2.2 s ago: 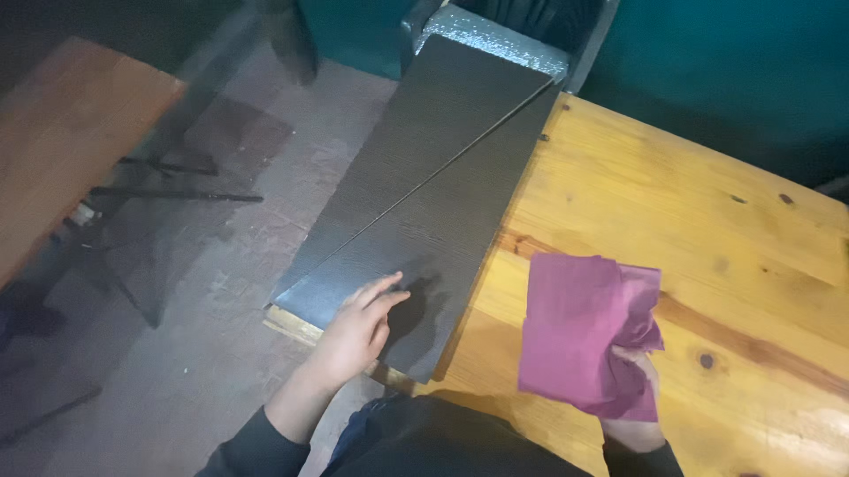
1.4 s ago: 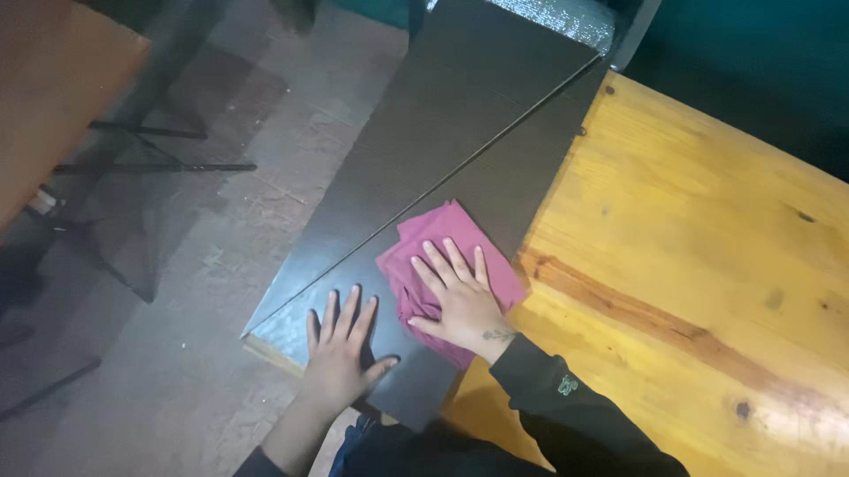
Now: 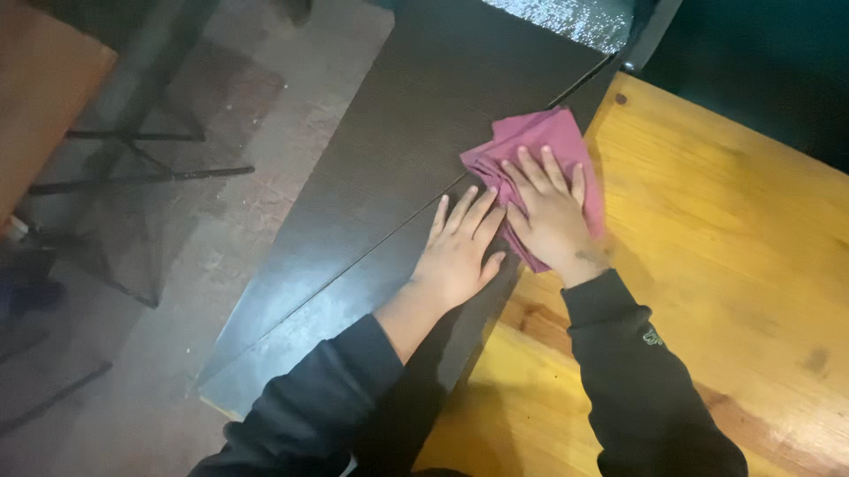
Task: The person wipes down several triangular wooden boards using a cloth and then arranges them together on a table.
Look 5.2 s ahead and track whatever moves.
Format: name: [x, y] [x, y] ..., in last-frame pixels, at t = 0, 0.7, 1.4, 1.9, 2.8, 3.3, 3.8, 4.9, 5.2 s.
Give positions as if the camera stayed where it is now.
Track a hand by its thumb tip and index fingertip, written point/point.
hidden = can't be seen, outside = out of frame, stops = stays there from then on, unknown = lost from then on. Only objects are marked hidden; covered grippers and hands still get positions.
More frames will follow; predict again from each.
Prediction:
pink cloth: [537, 179] [592, 129] [584, 123] [557, 169] [524, 215] [505, 238] [482, 253] [425, 307] [429, 329]
left hand: [500, 256]/[502, 209] [509, 251]/[506, 204] [507, 250]/[507, 205] [504, 248]/[503, 208] [470, 243]/[478, 219] [409, 319]/[417, 290] [382, 374]/[381, 318] [340, 415]/[344, 370] [337, 418]/[342, 374]
right hand: [510, 206]/[505, 164] [551, 146]/[563, 103] [568, 135]/[577, 104] [537, 183]/[531, 158] [501, 226]/[497, 195] [475, 249]/[483, 238] [448, 275]/[446, 231] [390, 329]/[384, 278] [398, 353]/[383, 304]

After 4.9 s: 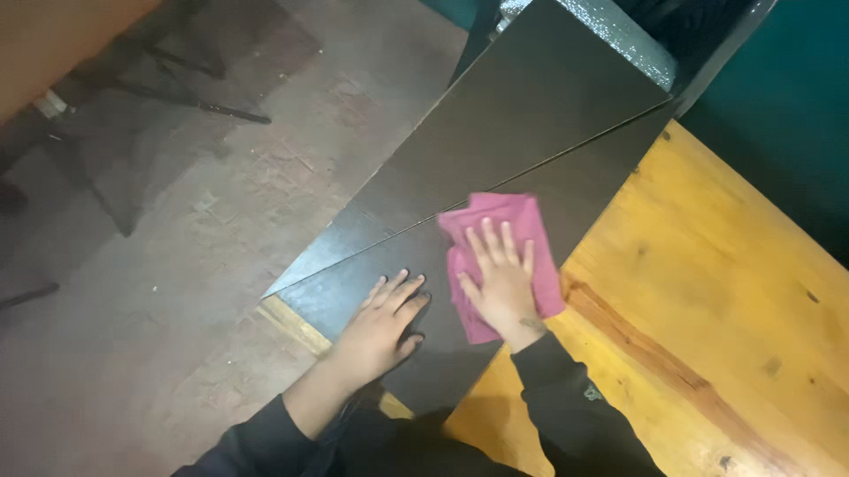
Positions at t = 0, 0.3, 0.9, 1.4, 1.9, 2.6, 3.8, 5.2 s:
pink cloth: [501, 262] [499, 283] [481, 283] [471, 291] [428, 316] [370, 317] [440, 311] [483, 356]
left hand: [417, 338]/[426, 300] [412, 342]/[423, 304] [386, 341]/[396, 310] [364, 349]/[373, 322] [348, 353]/[356, 325] [311, 363]/[319, 336] [341, 365]/[351, 347] [382, 351]/[395, 343]
right hand: [463, 276]/[468, 231] [467, 299]/[464, 253] [448, 302]/[445, 255] [440, 315]/[434, 265] [416, 336]/[404, 289] [363, 324]/[357, 276] [405, 309]/[415, 264] [436, 347]/[428, 321]

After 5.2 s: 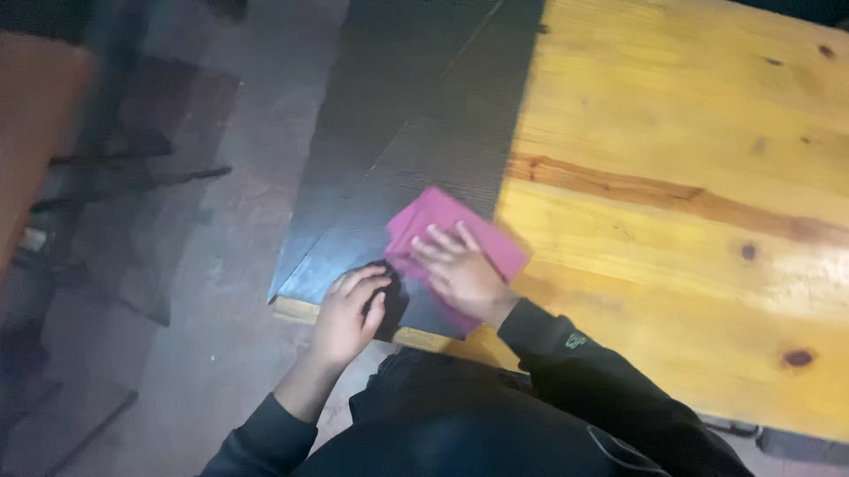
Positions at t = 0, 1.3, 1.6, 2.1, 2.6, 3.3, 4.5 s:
pink cloth: [454, 252] [736, 370] [809, 399] [815, 384] [828, 382] [836, 372] [836, 372]
dark brown triangular wooden board: [427, 192] [427, 192] [427, 192] [427, 192] [427, 192] [427, 192] [432, 218]
left hand: [380, 295]/[389, 284] [703, 348]/[694, 316] [802, 373]/[778, 341] [805, 379]/[780, 335] [708, 331]/[713, 320] [509, 288]/[515, 280] [329, 236]/[335, 224]
right hand: [431, 274]/[413, 256] [811, 391]/[811, 362] outside outside [830, 385]/outside [672, 292]/[668, 285] [484, 272]/[488, 262]

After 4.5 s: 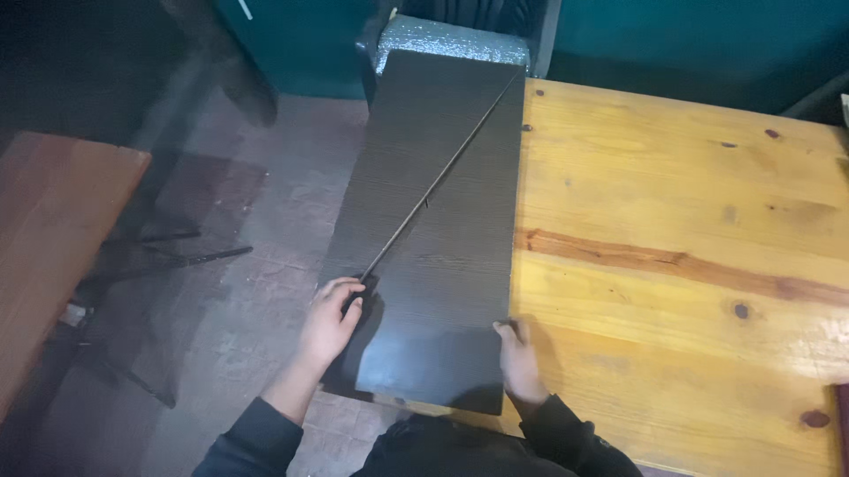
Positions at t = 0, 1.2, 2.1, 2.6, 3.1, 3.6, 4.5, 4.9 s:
pink cloth: [842, 424] [842, 424] [842, 424] [842, 424] [842, 424] [842, 424] outside outside
dark brown triangular wooden board: [448, 285] [606, 327] [723, 335] [714, 338] [716, 337] [705, 339] [737, 339] [732, 339]
left hand: [358, 302]/[364, 291] [548, 315]/[525, 318] [698, 360]/[672, 361] [694, 359]/[666, 359] [707, 360]/[677, 358] [707, 363]/[671, 357] [732, 366]/[692, 352] [733, 369]/[696, 350]
right hand: [499, 336]/[503, 327] [685, 349]/[667, 353] [827, 367]/[818, 379] [824, 366]/[814, 378] [821, 363]/[816, 375] [810, 362]/[821, 377] outside outside

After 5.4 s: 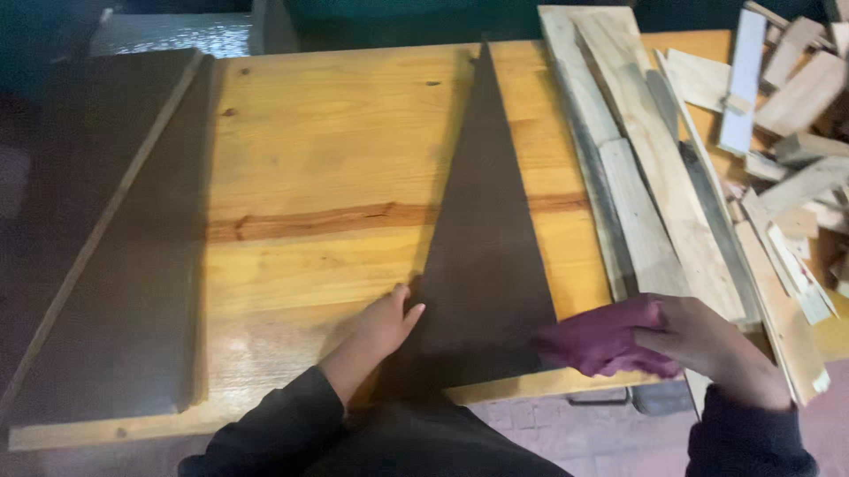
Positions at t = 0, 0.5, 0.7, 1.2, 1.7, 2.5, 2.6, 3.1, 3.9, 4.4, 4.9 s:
pink cloth: [610, 338] [462, 341] [406, 343] [241, 361] [179, 286] [133, 59] [141, 34] [137, 67] [117, 76] [92, 77] [94, 79]
dark brown triangular wooden board: [480, 281] [508, 236] [508, 236] [508, 236] [508, 236] [508, 236] [508, 236] hidden hidden hidden hidden
left hand: [420, 305]/[407, 297] [381, 321]/[403, 295] [332, 340]/[351, 303] [169, 352]/[180, 329] [31, 350]/[45, 332] [70, 127]/[69, 103] [79, 134]/[74, 110] [99, 158]/[99, 138] [97, 157]/[100, 137] [94, 156]/[98, 137] [87, 217]/[72, 185]
right hand: [632, 341]/[626, 337] [500, 306]/[494, 298] [452, 301]/[441, 293] [295, 326]/[286, 327] [204, 272]/[204, 262] [145, 79]/[156, 63] [152, 69]/[155, 54] [130, 117]/[138, 81] [97, 104]/[118, 66] [80, 110]/[93, 65] [74, 107]/[89, 63]

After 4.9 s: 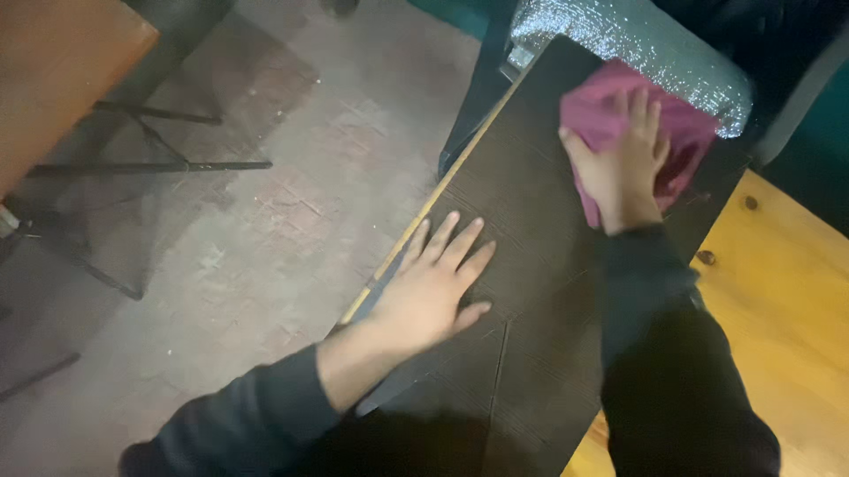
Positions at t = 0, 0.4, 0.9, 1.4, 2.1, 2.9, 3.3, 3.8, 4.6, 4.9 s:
pink cloth: [637, 139] [556, 176] [543, 135] [514, 182] [536, 207] [538, 226] [515, 255] [486, 276] [394, 348] [412, 350]
left hand: [487, 307]/[492, 246] [473, 346]/[479, 280] [472, 345]/[476, 278] [477, 332]/[474, 281] [480, 328]/[476, 275] [418, 354]/[425, 320] [390, 375]/[401, 338] [354, 397]/[372, 361] [312, 455]/[331, 417] [286, 471]/[303, 434]
right hand: [556, 131]/[618, 85] [523, 221]/[512, 158] [491, 161]/[511, 104] [470, 211]/[487, 149] [485, 242]/[495, 180] [469, 246]/[493, 189] [455, 289]/[462, 226] [419, 305]/[436, 242] [341, 383]/[357, 312] [344, 385]/[362, 318]

